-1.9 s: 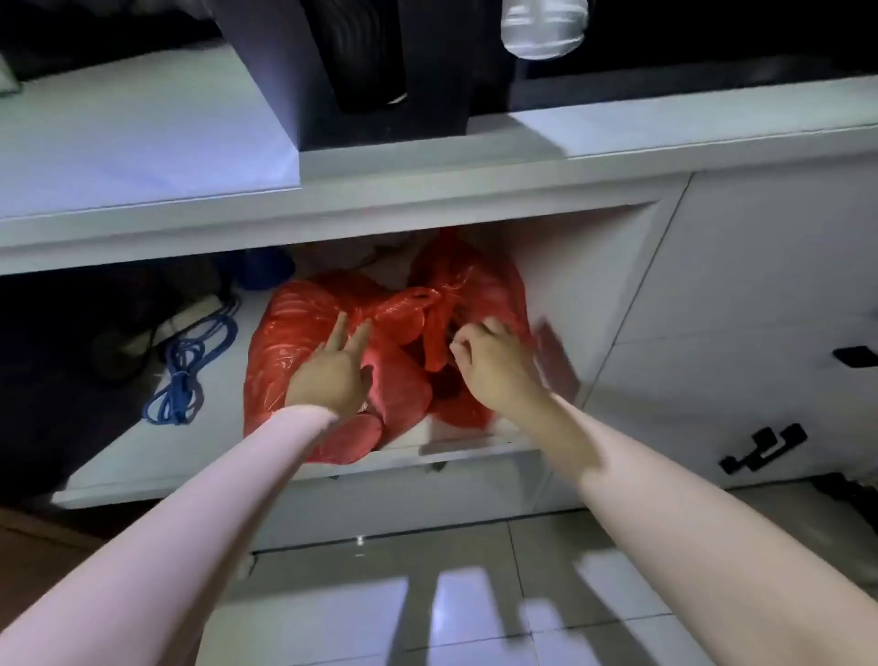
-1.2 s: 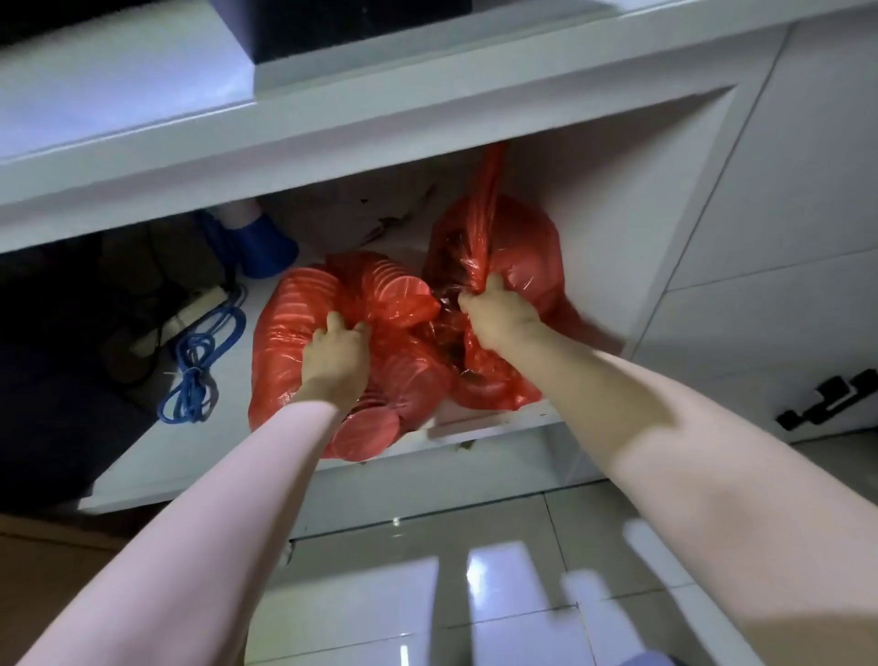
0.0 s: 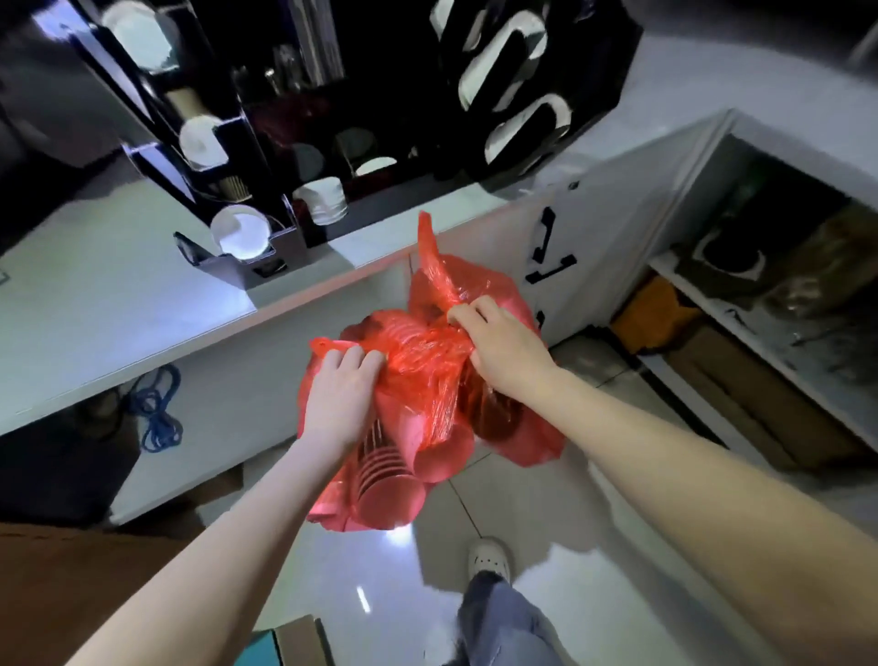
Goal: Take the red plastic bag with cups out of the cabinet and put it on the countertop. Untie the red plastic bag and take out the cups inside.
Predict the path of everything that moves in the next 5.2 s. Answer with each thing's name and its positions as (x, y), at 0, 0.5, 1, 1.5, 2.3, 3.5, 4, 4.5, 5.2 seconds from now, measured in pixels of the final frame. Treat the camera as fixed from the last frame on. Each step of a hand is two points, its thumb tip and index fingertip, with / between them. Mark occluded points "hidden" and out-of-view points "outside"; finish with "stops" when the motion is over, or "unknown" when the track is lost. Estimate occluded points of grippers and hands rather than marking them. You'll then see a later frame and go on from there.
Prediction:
red plastic bag of paper cups: (384, 419) (577, 349) (786, 199) (816, 91) (784, 44) (718, 63) stops
red plastic bag of lids: (491, 357) (781, 334) outside outside outside outside outside outside outside
left hand: (364, 380)/(375, 362) (581, 254)/(601, 238) (824, 76)/(851, 63) outside outside outside outside outside outside
right hand: (482, 342)/(451, 318) (791, 243)/(770, 204) outside outside outside outside outside outside outside

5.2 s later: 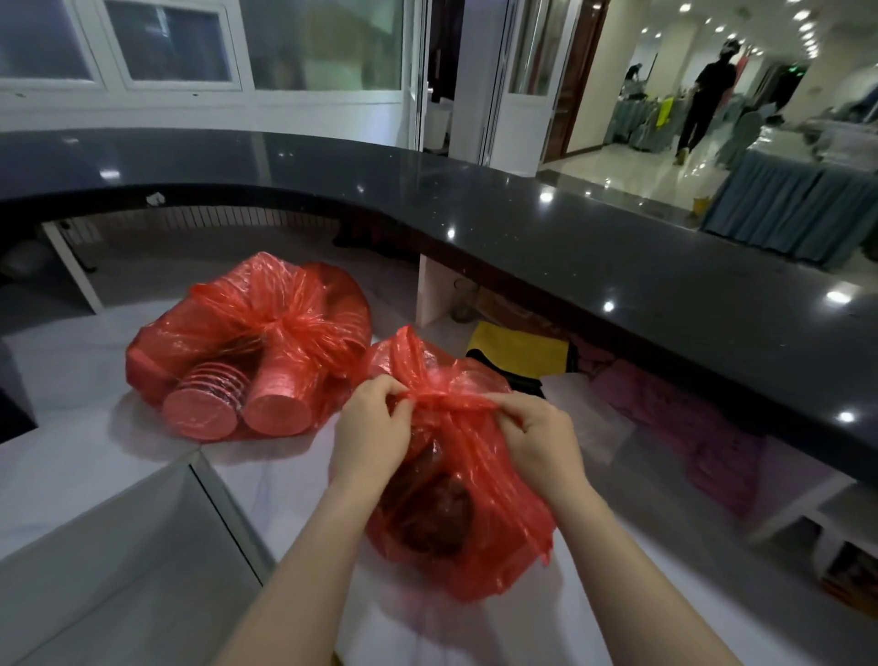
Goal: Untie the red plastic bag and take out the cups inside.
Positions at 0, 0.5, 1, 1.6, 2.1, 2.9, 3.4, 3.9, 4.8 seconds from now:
red plastic bag of lids: (453, 474) (460, 482) (459, 474) (448, 471) (443, 482) (475, 470) (475, 498) (495, 499) (495, 494)
stack of white cup lids: hidden hidden hidden hidden hidden (446, 419) (446, 419) (446, 419) (509, 394)
left hand: (410, 395)/(411, 397) (386, 399)/(387, 357) (354, 364)/(347, 355) (309, 368)/(359, 359) (358, 373)/(380, 363) (336, 425)/(386, 343) (371, 458)/(425, 376) (400, 466)/(438, 411) (459, 395)/(487, 368)
right hand: (493, 410)/(474, 396) (505, 396)/(489, 341) (546, 404)/(512, 385) (564, 420)/(535, 436) (455, 379)/(465, 392) (512, 604)/(499, 462) (489, 567)/(546, 457) (548, 581)/(579, 481) (529, 423)/(546, 396)

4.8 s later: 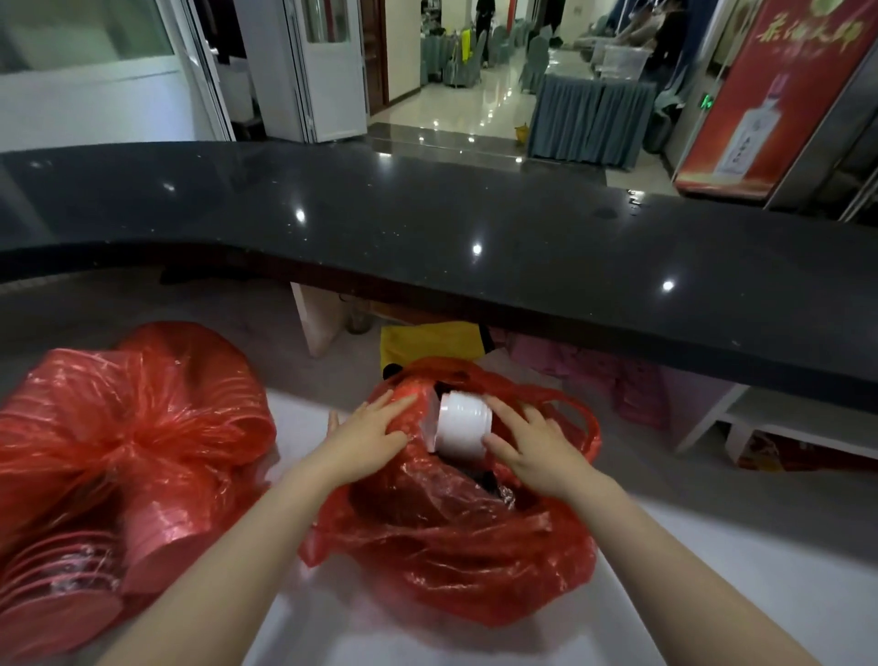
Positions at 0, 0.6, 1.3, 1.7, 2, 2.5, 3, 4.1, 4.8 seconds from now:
red plastic bag of paper cups: (126, 474) (126, 474) (126, 474) (126, 474) (126, 474) (126, 474) (126, 474) (46, 485) (107, 489)
red plastic bag of lids: (460, 497) (454, 508) (450, 510) (470, 499) (521, 491) (413, 442) stops
stack of white cup lids: (460, 424) (461, 457) stops
left hand: (399, 434)/(417, 390) (371, 440)/(360, 410) (392, 566)/(348, 446) (432, 557)/(373, 433) (460, 546)/(410, 427) (123, 534)/(129, 488) outside outside outside
right hand: (482, 435)/(485, 396) (494, 459)/(516, 406) (512, 605)/(532, 469) (517, 587)/(529, 463) (488, 533)/(497, 448) (326, 463)/(348, 420) (173, 451)/(161, 430) (167, 357)/(155, 307) (260, 444)/(254, 438)

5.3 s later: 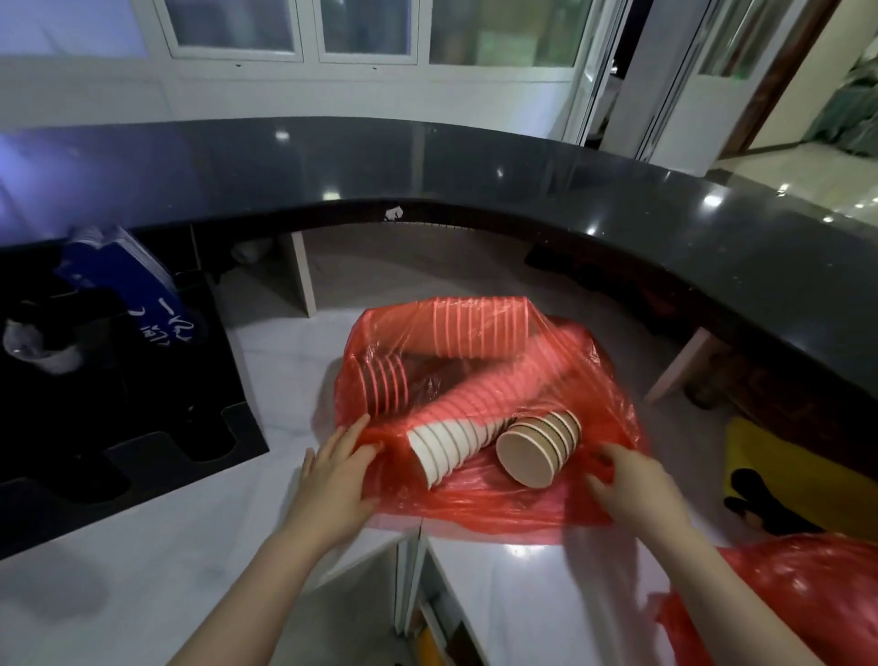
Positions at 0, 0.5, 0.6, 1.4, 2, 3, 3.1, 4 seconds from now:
red plastic bag of paper cups: (483, 419) (492, 410) (492, 410) (479, 392) (475, 419) stops
left hand: (380, 491)/(385, 437) (445, 474)/(446, 470) (440, 458)/(440, 437) (393, 352)/(373, 306) (354, 349)/(360, 365) (500, 421)/(513, 362) (533, 449)/(554, 392) outside
right hand: (583, 477)/(588, 448) (578, 407)/(573, 392) (572, 395)/(567, 383) (521, 306)/(519, 294) (528, 332)/(518, 318) (623, 444)/(628, 412) (658, 482)/(661, 447) outside

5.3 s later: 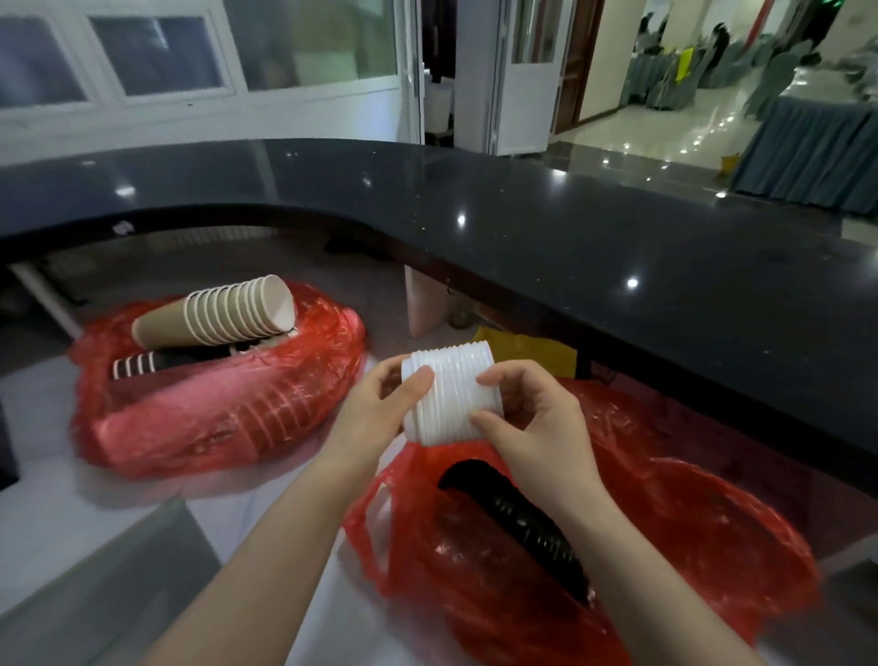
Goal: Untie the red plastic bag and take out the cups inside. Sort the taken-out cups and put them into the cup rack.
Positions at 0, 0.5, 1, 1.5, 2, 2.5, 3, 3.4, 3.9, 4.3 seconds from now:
stack of white cup lids: (451, 394) (157, 394) outside outside outside hidden hidden hidden hidden hidden
left hand: (427, 371)/(427, 358) (94, 377)/(137, 366) outside outside outside unknown
right hand: (473, 414)/(479, 386) (182, 415)/(172, 384) outside outside outside unknown

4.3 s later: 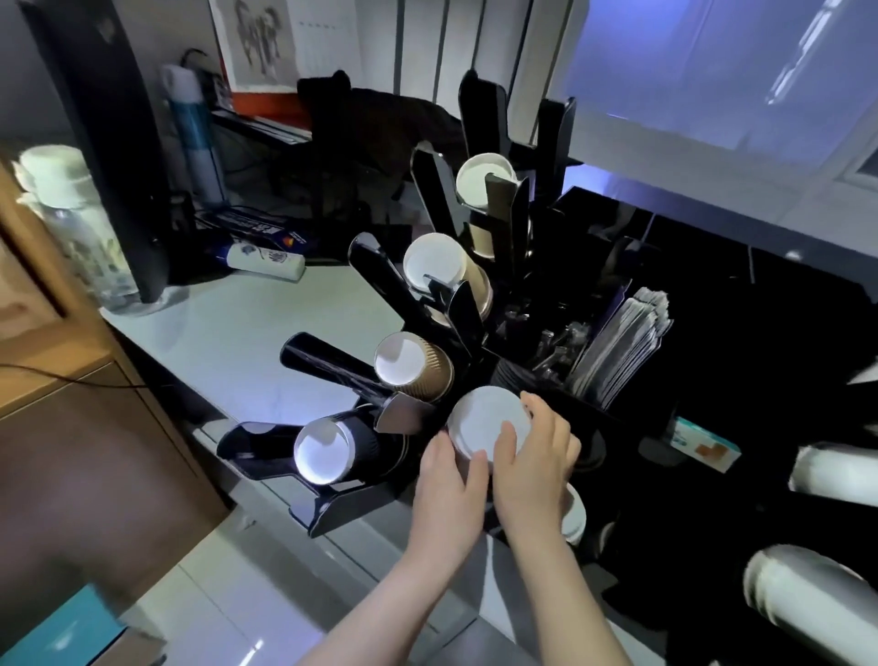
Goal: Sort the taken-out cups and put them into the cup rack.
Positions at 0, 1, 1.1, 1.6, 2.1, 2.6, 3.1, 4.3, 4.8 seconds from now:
left hand: (478, 450)/(473, 438) (460, 529)/(469, 459) (467, 537)/(480, 467) outside unknown
right hand: (510, 426)/(520, 398) (502, 495)/(510, 457) (521, 519)/(529, 479) outside unknown

